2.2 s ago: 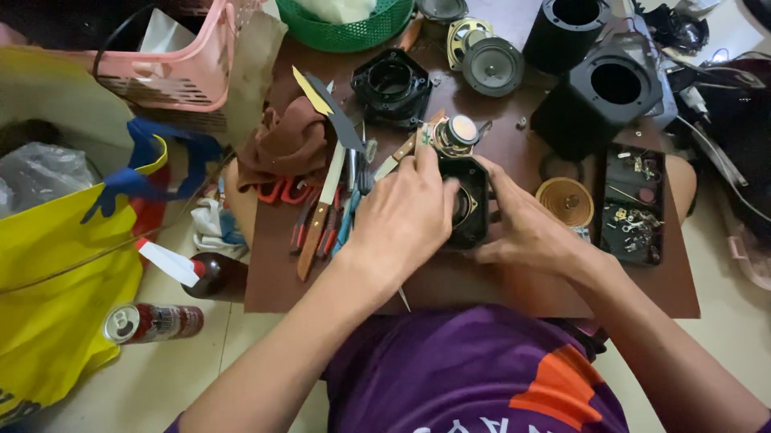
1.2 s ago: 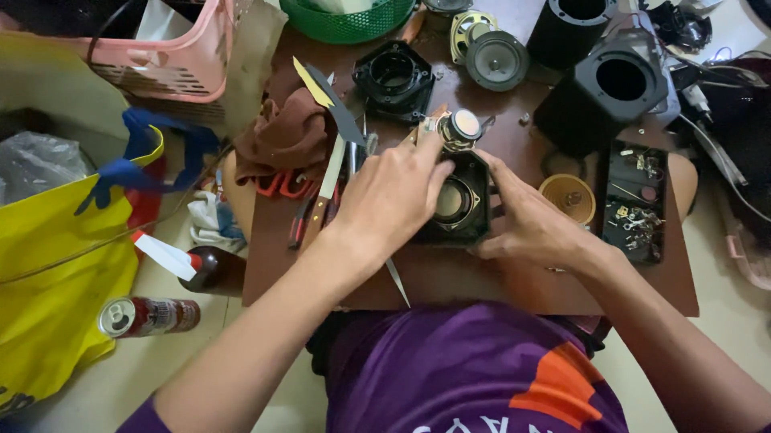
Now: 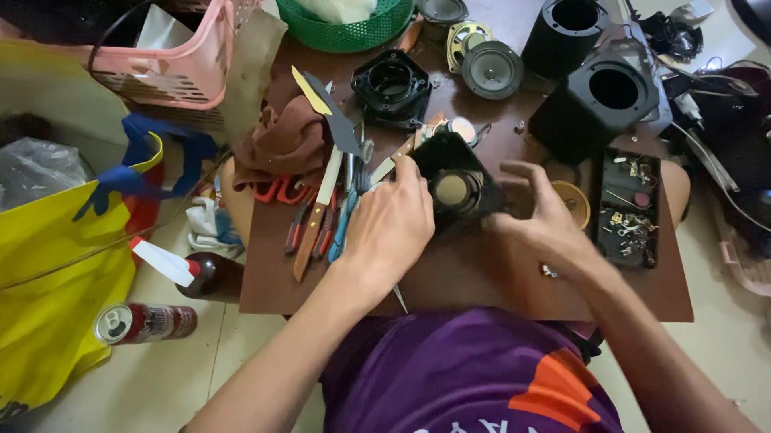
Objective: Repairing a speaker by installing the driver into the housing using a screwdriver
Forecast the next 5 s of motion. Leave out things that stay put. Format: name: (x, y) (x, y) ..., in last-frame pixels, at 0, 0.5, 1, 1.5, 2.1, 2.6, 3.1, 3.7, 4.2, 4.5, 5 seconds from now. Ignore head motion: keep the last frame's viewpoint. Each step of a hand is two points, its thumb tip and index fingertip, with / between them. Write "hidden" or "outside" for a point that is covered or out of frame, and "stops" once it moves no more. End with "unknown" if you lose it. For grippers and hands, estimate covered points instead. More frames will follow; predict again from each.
black speaker housing with driver inside: (455, 186) (472, 184) (466, 181) (463, 179) (461, 196) (459, 195) (457, 197) (462, 222) (467, 207) (478, 198) (484, 205)
red-handled screwdriver: hidden hidden hidden hidden hidden hidden hidden hidden (380, 205) (347, 171) (379, 225)
left hand: (420, 185)/(411, 179) (432, 188)/(426, 169) (419, 177)/(427, 169) (427, 186)/(426, 164) (431, 196)/(419, 177) (419, 183)/(400, 188) (424, 205)/(412, 184) (432, 214)/(411, 210) (416, 195)/(413, 198) (332, 186)/(331, 186) (387, 239)/(372, 223)
right hand: (492, 222)/(503, 161) (467, 218)/(512, 147) (476, 219)/(486, 129) (481, 211)/(479, 125) (473, 225)/(472, 143) (470, 223)/(475, 135) (469, 223)/(469, 135) (473, 247)/(485, 187) (493, 223)/(510, 193) (504, 207)/(516, 193) (477, 253)/(547, 159)

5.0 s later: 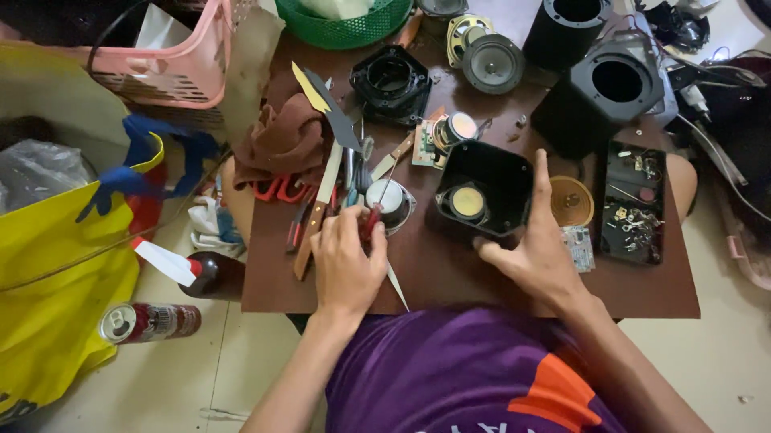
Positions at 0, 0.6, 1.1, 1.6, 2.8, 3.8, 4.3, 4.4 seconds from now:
black speaker housing with driver inside: (482, 192) (496, 177) (496, 178) (496, 179) (494, 203) (488, 184) (491, 189) (492, 190)
black speaker cover with round port: (390, 79) (390, 79) (397, 65) (396, 63) (500, 170) (496, 143) (502, 155) (503, 154)
red-handled screwdriver: (375, 214) hidden hidden hidden (437, 317) (422, 319) stops
left hand: (383, 228)/(368, 212) (416, 135)/(410, 127) (421, 126)/(411, 119) (433, 113)/(424, 117) (465, 182)/(462, 196) (467, 185)/(437, 130) (479, 186)/(443, 144) (481, 186)/(443, 146)
right hand: (475, 241)/(546, 143) (492, 234)/(519, 207) (490, 235)/(517, 205) (490, 234)/(518, 207) (517, 203)/(570, 132) (521, 187)/(545, 156) (519, 197)/(545, 177) (523, 196)/(548, 175)

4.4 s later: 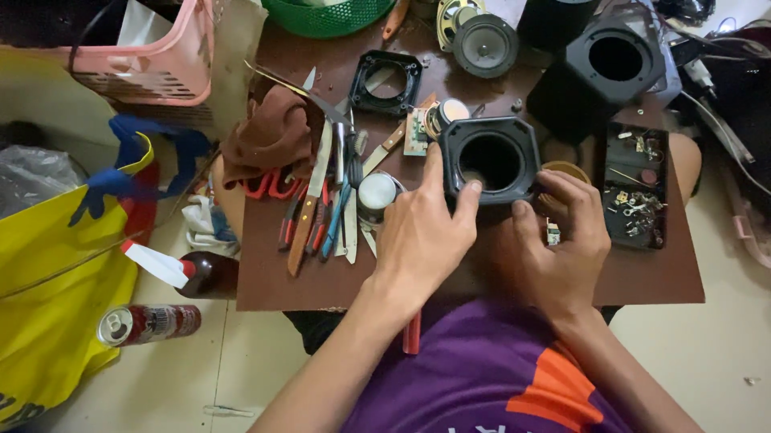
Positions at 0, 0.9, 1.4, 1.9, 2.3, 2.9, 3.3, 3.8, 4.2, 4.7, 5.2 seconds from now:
black speaker cover with round port: (489, 160) (493, 159) (492, 159) (491, 159) (499, 160) (495, 163) (489, 181) (487, 163) stops
red-handled screwdriver: (412, 331) (408, 339) (403, 347) (399, 349) (408, 324) (421, 288) hidden hidden hidden hidden (413, 288)
left hand: (473, 189)/(434, 148) (475, 187)/(432, 176) (469, 190)/(436, 184) (470, 190)/(434, 200) (464, 158)/(450, 145) (419, 183)/(422, 210) (454, 201)/(434, 162) (442, 165)/(435, 146) (443, 170)/(437, 173) (448, 167)/(444, 164) (437, 191)/(439, 163)
right hand: (518, 198)/(543, 175) (507, 210)/(543, 168) (503, 210)/(545, 162) (485, 223)/(552, 159) (494, 211)/(543, 186) (493, 221)/(540, 136) (465, 239)/(537, 186) (486, 214)/(542, 158) (484, 222)/(540, 128) (485, 223)/(535, 122) (491, 225)/(532, 126)

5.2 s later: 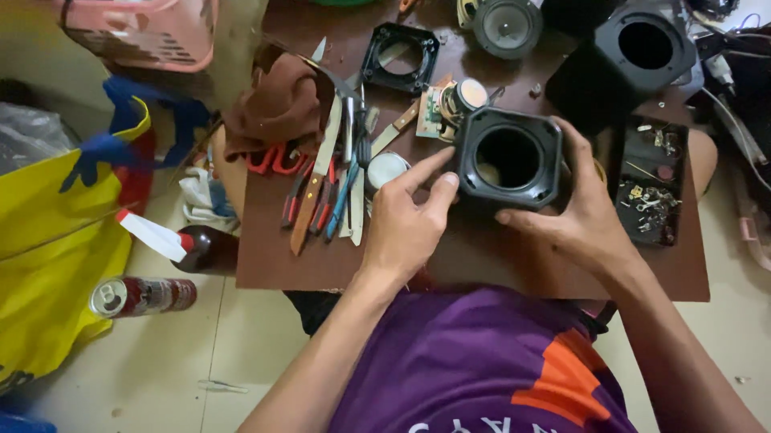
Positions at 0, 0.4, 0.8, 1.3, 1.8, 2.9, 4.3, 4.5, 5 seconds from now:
black speaker housing with driver inside: (506, 180) (505, 183) (501, 181) (497, 191) (498, 193) (493, 196) (488, 208) stops
black speaker cover with round port: (508, 158) (509, 160) (504, 161) (497, 182) (498, 183) (493, 186) (492, 192) stops
red-handled screwdriver: (419, 281) (420, 284) hidden hidden hidden hidden (400, 251) (409, 239) (397, 170)
left hand: (450, 183)/(452, 154) (455, 197)/(455, 159) (464, 190)/(446, 166) (464, 171)/(447, 182) (463, 144)/(460, 152) (472, 145)/(472, 137) (371, 172)/(384, 165) (392, 216)/(428, 189) (386, 215)/(401, 223)
right hand: (501, 221)/(551, 120) (507, 234)/(550, 121) (497, 210)/(548, 118) (539, 149)/(530, 133) (528, 145)/(521, 139) (520, 136)/(508, 143) (402, 270)/(411, 257) (416, 264)/(429, 256) (644, 148)/(651, 143)

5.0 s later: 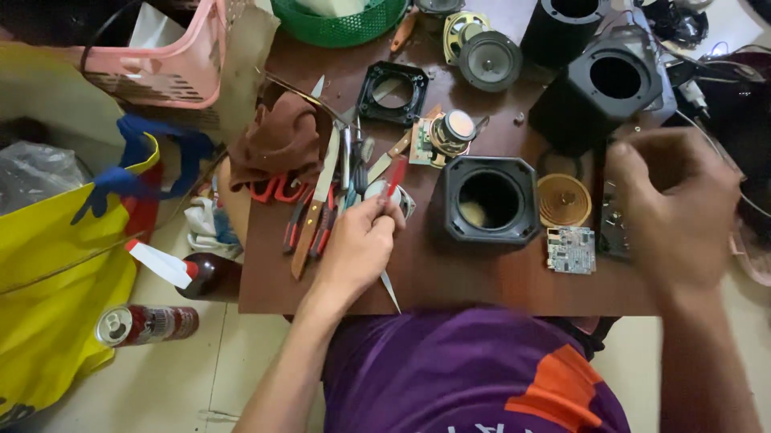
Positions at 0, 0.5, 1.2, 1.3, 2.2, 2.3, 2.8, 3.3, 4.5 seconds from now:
red-handled screwdriver: (393, 183) (394, 185) (390, 184) (392, 184) (393, 181) (393, 180) (391, 182) (377, 151) (469, 89)
left hand: (384, 225)/(399, 232) (390, 224)/(405, 210) (388, 225)/(400, 211) (391, 224)/(403, 210) (391, 222)/(403, 210) (392, 223)/(403, 209) (389, 223)/(406, 214) (395, 175)/(401, 177) (473, 116)/(467, 111)
right hand: (621, 154)/(627, 150) (630, 228)/(633, 219) (584, 162)/(586, 144) (505, 164)/(502, 142) (467, 167)/(462, 153) (466, 166)/(460, 153) (473, 162)/(471, 148) (518, 181)/(531, 151) (481, 118)/(461, 86)

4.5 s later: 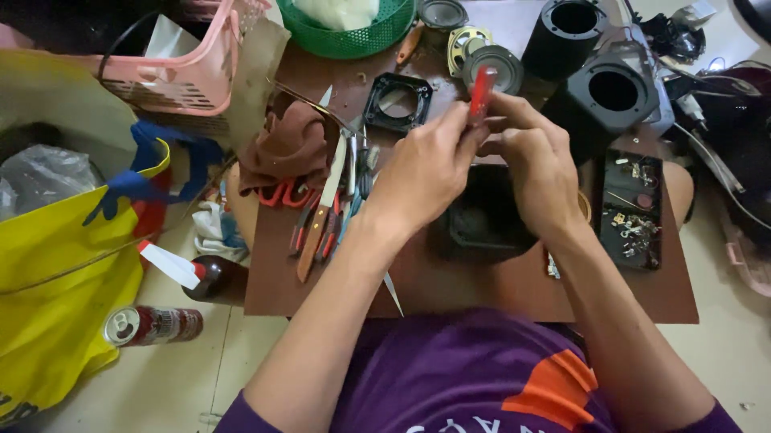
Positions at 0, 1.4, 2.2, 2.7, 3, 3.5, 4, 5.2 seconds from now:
red-handled screwdriver: (479, 101) (486, 98) (486, 96) (486, 102) (489, 98) (493, 98) (500, 99) (435, 105)
left hand: (483, 127)/(477, 122) (472, 155)/(480, 150) (465, 155)/(476, 139) (471, 156)/(472, 148) (469, 158)/(480, 146) (470, 158)/(478, 145) (470, 163)/(476, 156) (463, 145)/(466, 130)
right hand: (490, 130)/(472, 98) (469, 126)/(470, 114) (497, 131)/(458, 95) (456, 134)/(484, 119) (483, 120)/(453, 106) (489, 133)/(464, 92) (468, 131)/(496, 119) (467, 153)/(494, 109)

